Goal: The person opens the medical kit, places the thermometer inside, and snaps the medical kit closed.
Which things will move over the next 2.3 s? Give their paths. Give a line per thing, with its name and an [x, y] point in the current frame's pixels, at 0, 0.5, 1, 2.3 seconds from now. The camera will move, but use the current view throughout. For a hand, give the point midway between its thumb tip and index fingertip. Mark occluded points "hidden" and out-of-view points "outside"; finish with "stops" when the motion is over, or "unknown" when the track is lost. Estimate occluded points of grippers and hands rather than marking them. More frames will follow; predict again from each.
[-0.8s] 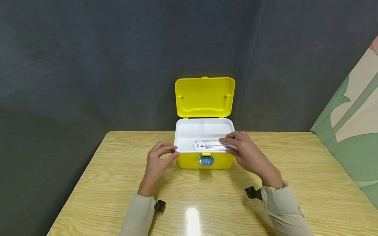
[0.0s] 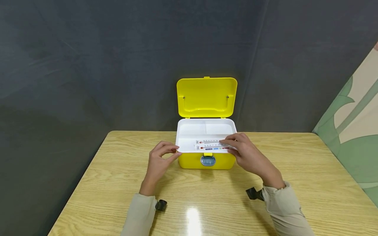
right hand: [229, 147] [229, 146] [231, 146] [238, 113]

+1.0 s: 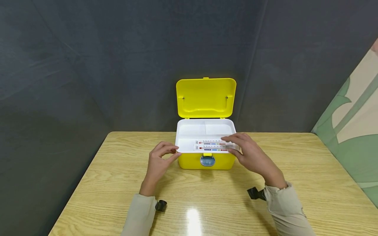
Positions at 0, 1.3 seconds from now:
right hand: [230, 146] [237, 113]

